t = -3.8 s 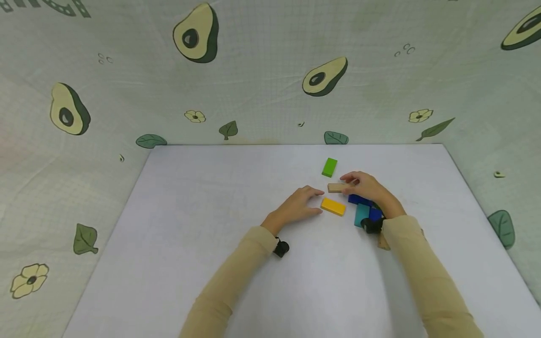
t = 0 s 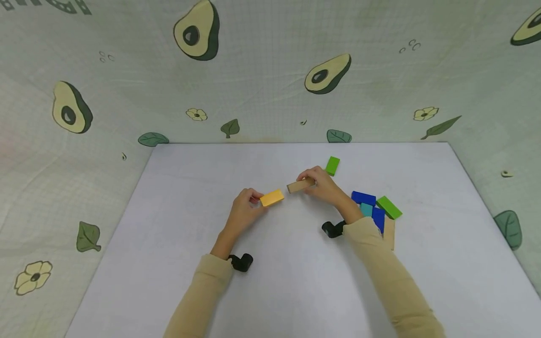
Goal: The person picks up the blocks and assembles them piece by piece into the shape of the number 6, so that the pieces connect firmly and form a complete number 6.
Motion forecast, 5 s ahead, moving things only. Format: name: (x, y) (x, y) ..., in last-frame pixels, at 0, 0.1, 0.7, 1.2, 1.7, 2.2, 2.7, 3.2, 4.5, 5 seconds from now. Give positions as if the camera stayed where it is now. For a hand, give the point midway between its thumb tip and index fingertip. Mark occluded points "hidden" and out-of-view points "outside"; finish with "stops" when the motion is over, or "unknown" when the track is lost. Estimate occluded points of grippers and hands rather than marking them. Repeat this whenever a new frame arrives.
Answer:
natural wood block: (300, 185) (298, 186) (289, 186) (284, 184) (285, 182) (283, 178) stops
right hand: (304, 187) (302, 187) (294, 186) (289, 181) (293, 176) (292, 173) (290, 170) (290, 170) (331, 155) (342, 159)

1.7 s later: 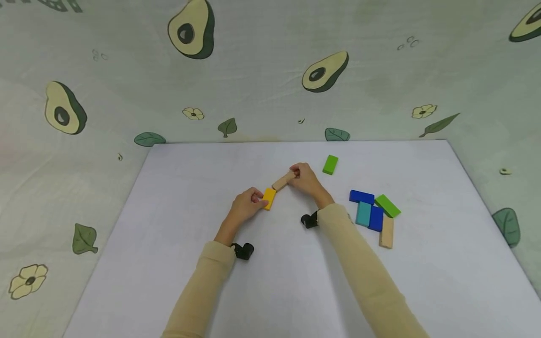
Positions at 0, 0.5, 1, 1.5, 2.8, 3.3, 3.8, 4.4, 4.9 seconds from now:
right hand: (291, 175) (290, 172) (288, 170) (288, 169) (329, 153) (340, 158) (334, 159) stops

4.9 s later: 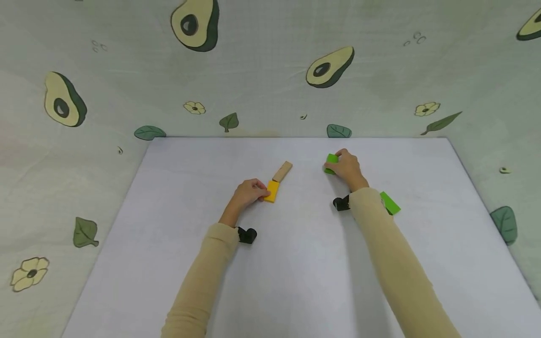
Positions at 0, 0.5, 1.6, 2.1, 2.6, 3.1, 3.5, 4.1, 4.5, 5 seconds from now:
green block: (331, 162) (325, 167) (307, 191) (292, 203) (278, 212) (271, 214) stops
right hand: (336, 159) (329, 163) (309, 188) (293, 200) (279, 208) (275, 209) stops

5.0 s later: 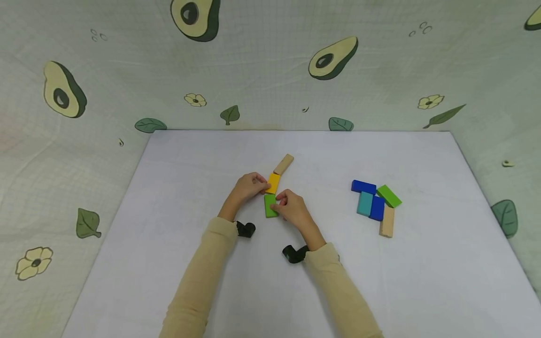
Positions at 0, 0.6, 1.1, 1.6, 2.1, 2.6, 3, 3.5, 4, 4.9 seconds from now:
natural wood block: (387, 222) (387, 222) (387, 222) (387, 222) (387, 222) (387, 222) (388, 220) (390, 221) (387, 218) (350, 217)
left hand: (268, 185) (265, 199) (266, 205) stops
right hand: (275, 204) (281, 202) (317, 205) (367, 209) (397, 223) (396, 225) (395, 227) (399, 228) (396, 226) (360, 222)

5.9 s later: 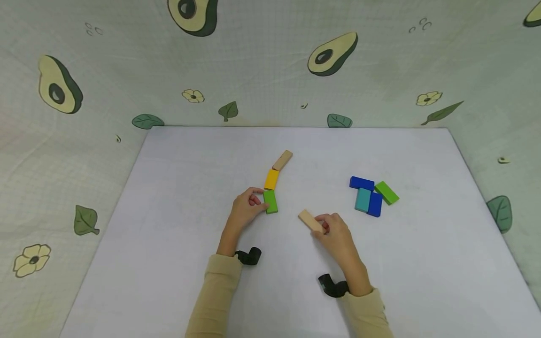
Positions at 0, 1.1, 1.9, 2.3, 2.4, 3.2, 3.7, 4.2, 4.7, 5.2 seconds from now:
natural wood block: (311, 223) (285, 230) (281, 226) stops
left hand: (266, 200) (267, 200) (266, 200) (266, 200) (266, 200) (267, 199) (265, 199) (263, 202) (269, 217) (275, 228)
right hand: (317, 228) (292, 232) (287, 229) (287, 228) (287, 228) (286, 228) (290, 225) (322, 215) (364, 208) (384, 206)

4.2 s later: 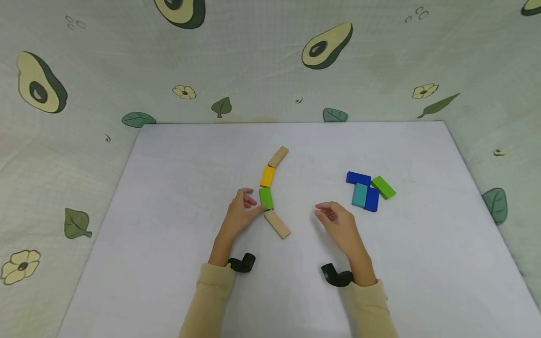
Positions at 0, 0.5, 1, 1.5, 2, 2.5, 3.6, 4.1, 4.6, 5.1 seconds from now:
dark blue block: (371, 199) (371, 199) (371, 199) (371, 199) (371, 198) (371, 198) (351, 221) (332, 225) (315, 229) (307, 226)
left hand: (259, 200) (265, 216) (272, 227) stops
right hand: (319, 212) (361, 204) (381, 201) (381, 198) (378, 199) (377, 201) (358, 224) (338, 230) (327, 231) (321, 229)

